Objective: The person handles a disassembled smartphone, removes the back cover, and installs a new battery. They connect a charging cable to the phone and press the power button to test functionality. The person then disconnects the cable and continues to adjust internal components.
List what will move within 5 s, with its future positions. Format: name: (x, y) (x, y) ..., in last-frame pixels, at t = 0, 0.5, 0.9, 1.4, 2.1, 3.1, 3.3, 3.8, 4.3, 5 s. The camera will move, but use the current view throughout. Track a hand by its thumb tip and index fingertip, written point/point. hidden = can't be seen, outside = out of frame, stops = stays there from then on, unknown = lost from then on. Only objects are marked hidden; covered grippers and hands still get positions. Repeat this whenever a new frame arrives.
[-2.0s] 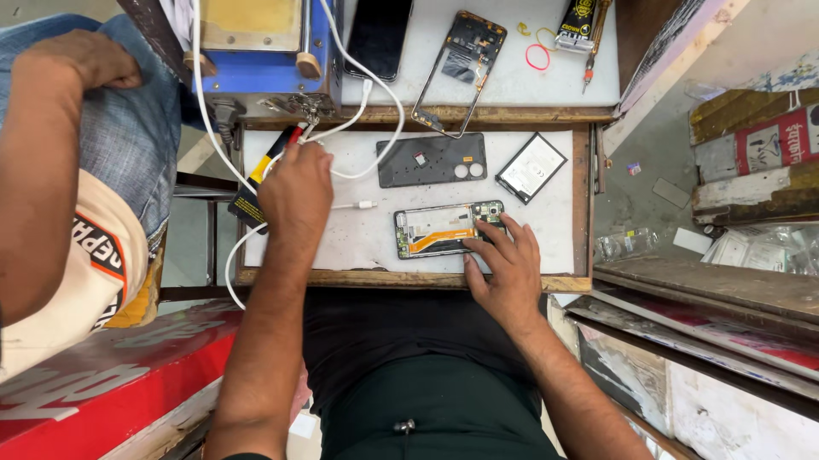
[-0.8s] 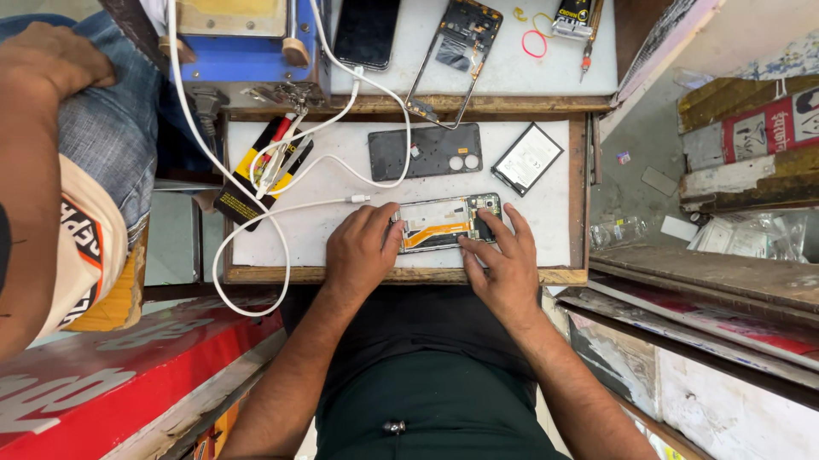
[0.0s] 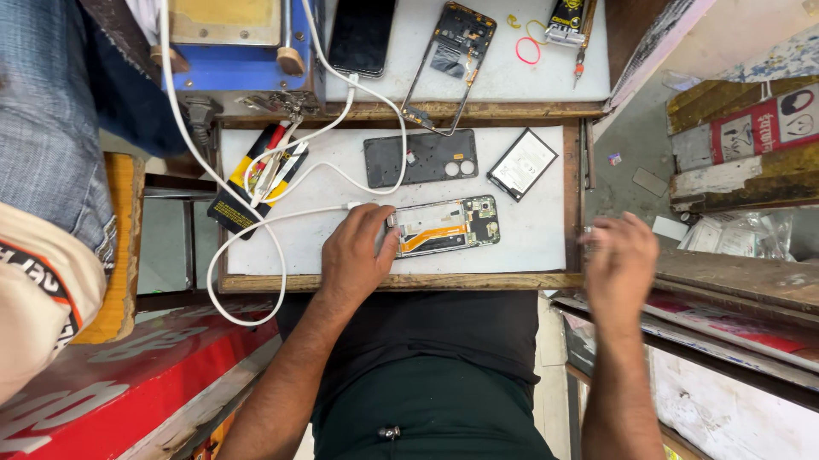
dark grey phone back cover: (421, 157) (421, 157) (421, 157) (425, 153) (438, 172) (431, 174) (430, 169) (430, 169) (430, 161) (410, 164)
left hand: (398, 235)/(390, 207) (377, 195)/(369, 181) (352, 179)/(351, 167) (377, 189)/(381, 145) (387, 187)/(394, 149) (385, 185)/(371, 178) (384, 204)/(384, 162) (380, 202)/(388, 144) (383, 192)/(386, 134) (383, 195)/(386, 137)
right hand: (596, 228)/(586, 239) (547, 228)/(546, 223) (526, 233)/(526, 222) (525, 231)/(526, 221) (525, 233)/(525, 223) (491, 242)/(496, 214) (471, 252)/(473, 228) (482, 243)/(482, 229) (432, 198)/(430, 190) (426, 185)/(422, 174)

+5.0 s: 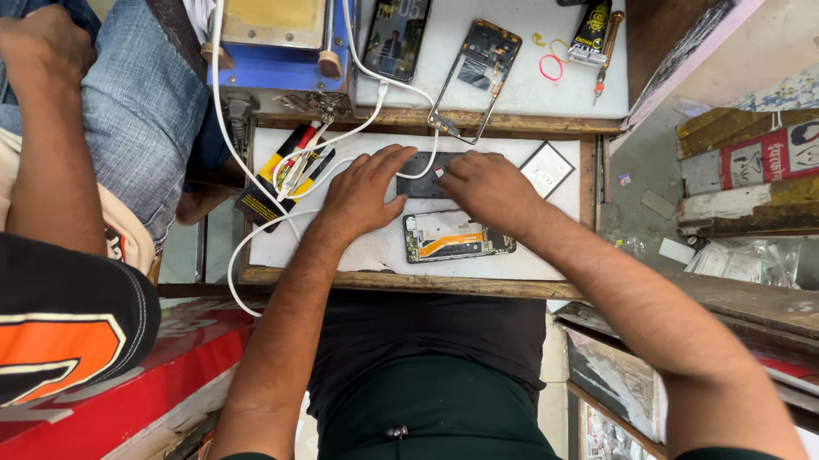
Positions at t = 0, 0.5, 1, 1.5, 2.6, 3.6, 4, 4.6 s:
opened phone chassis with orange flex cable: (458, 236) (460, 234) (454, 240) (454, 232) (449, 236) (451, 220) (456, 213) (460, 203)
dark grey phone back cover: (433, 174) (456, 172) stops
left hand: (403, 202)/(411, 148) (414, 263)/(414, 215) (414, 247)/(410, 224) (405, 217)/(405, 200) (348, 217)/(343, 214) (399, 219)/(395, 212) (400, 215)/(398, 199) (418, 215)/(402, 190)
right hand: (447, 195)/(443, 184) (531, 243)/(523, 218) (499, 252)/(498, 234) (490, 230)/(495, 213) (486, 231)/(486, 218) (488, 227)/(489, 215) (493, 219)/(492, 207) (501, 232)/(505, 224)

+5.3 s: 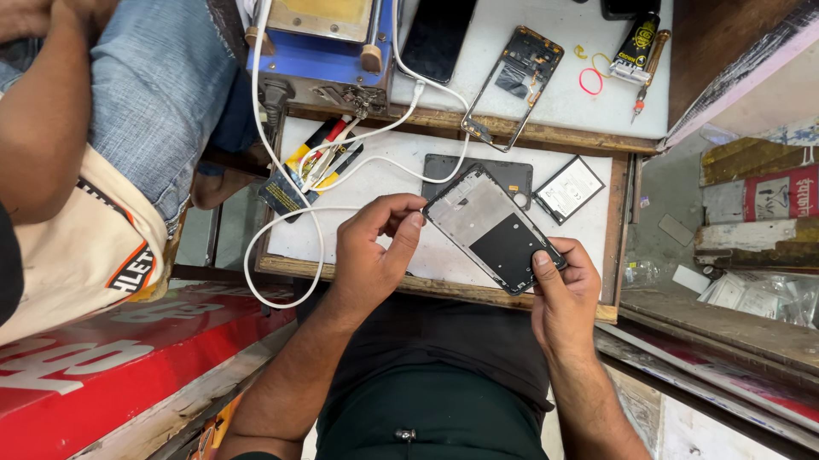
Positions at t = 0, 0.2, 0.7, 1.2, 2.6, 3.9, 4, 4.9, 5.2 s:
opened phone chassis with orange flex cable: (493, 230) (498, 233) (532, 276) (533, 286) (491, 248) (528, 227) stops
replacement screen with green film and black back: hidden hidden hidden hidden outside (413, 200) (386, 196) (398, 249) (441, 280)
white Crown packet: hidden hidden hidden hidden outside (403, 238) (382, 233) (376, 270) (411, 276)
yellow-backed replacement screen: hidden hidden hidden hidden outside (452, 246) (433, 239) (433, 178) (433, 178)
left hand: (419, 218)/(421, 200) (426, 215)/(423, 195) (449, 227)/(461, 209) (459, 229)/(460, 217) (404, 264)/(407, 257) (363, 201)/(360, 183) (334, 202)/(333, 183) (354, 239)/(349, 211) (406, 251)/(399, 220)
right hand: (541, 254)/(538, 245) (540, 259)/(539, 248) (568, 281)/(572, 265) (553, 274)/(556, 265) (504, 283)/(499, 260) (474, 244)/(475, 221) (456, 240)/(458, 211) (441, 238)/(438, 214) (455, 283)/(463, 251)

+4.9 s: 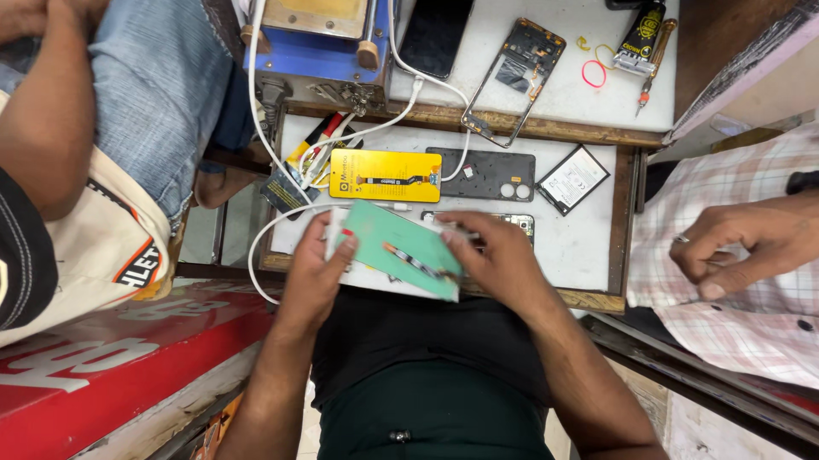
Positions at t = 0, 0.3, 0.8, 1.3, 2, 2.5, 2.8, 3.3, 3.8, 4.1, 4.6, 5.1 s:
white-labelled phone battery: (572, 179) (572, 179) (572, 179) (572, 179) (572, 179) (572, 179) (572, 179) (572, 179) (593, 175) (591, 180) (453, 236) (470, 236)
replacement screen with green film and black back: (399, 249) (443, 279) (440, 242) (481, 242) (466, 316) (392, 242) (385, 234) (477, 261) (619, 222) (617, 221) (558, 212) (553, 205)
white Crown packet: (377, 271) (413, 276) (402, 242) (369, 177) stops
left hand: (356, 239)/(351, 212) (408, 251)/(402, 220) (400, 226)/(385, 190) (325, 204)/(281, 163) (417, 316)/(428, 246) (372, 245)/(373, 222) (370, 236)/(367, 215) (422, 231)/(451, 229) (580, 200)/(590, 148) (584, 180)/(580, 153) (444, 254)/(432, 207) (461, 259)/(452, 210)
right hand: (443, 238)/(440, 214) (457, 283)/(465, 250) (480, 274)/(490, 225) (515, 276)/(506, 263) (480, 344)/(457, 332) (490, 292)/(471, 263) (498, 268)/(488, 245) (517, 301)/(497, 298) (612, 271)/(587, 273) (610, 270)/(586, 267) (575, 260)/(550, 251) (571, 253)/(541, 236)

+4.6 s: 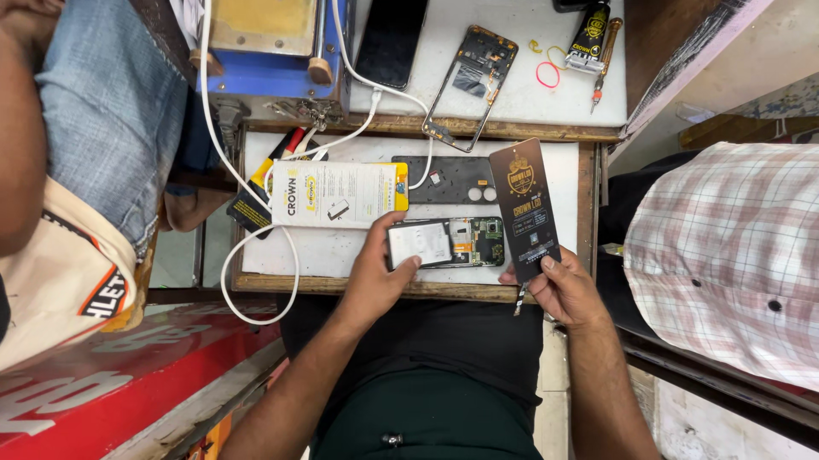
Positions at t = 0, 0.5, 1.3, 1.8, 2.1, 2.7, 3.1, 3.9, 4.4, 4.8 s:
opened phone chassis with orange flex cable: (448, 243) (462, 241) (460, 239) (459, 237) (459, 237) (454, 241) (471, 242) stops
white-labelled phone battery: (421, 243) (437, 242) (444, 240) (465, 247) stops
replacement screen with green film and black back: (525, 211) (518, 205) (517, 205) (418, 250) (347, 226) stops
left hand: (418, 261)/(403, 215) (435, 264)/(423, 217) (431, 274)/(424, 218) (389, 241)/(366, 198) (323, 230)/(296, 201) (442, 259)/(445, 235) (452, 242)/(463, 233) (451, 245)/(465, 232) stops
right hand: (546, 257)/(523, 250) (540, 250)/(511, 235) (540, 252)/(512, 238) (466, 286)/(452, 285) (472, 252)/(459, 241) (483, 241)/(480, 221) (494, 236)/(490, 227) (491, 251)/(486, 232) stops

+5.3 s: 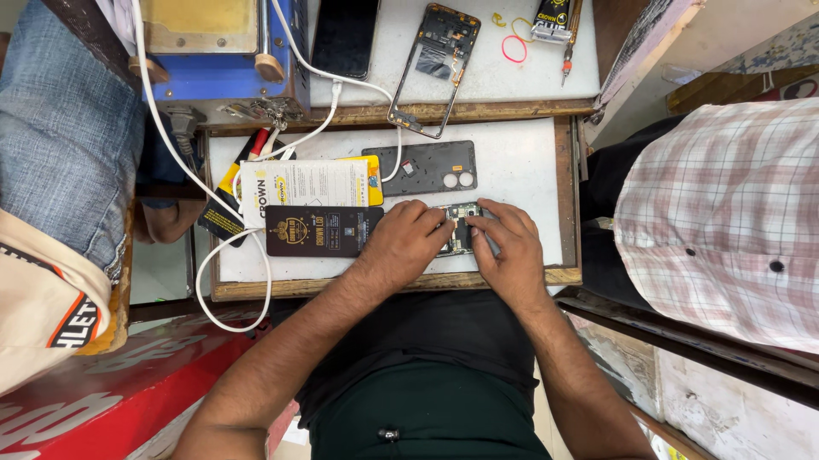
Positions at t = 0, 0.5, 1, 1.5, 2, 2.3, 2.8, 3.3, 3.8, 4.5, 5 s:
right hand: (476, 233)/(471, 219) (476, 235)/(471, 220) (477, 235)/(471, 220) (476, 234)/(471, 221) (476, 235)/(470, 220) (467, 245)/(462, 225) (458, 246)/(455, 229) (460, 247)/(458, 230) (458, 245)/(455, 226) (458, 240)/(459, 230) (477, 255)/(464, 238)

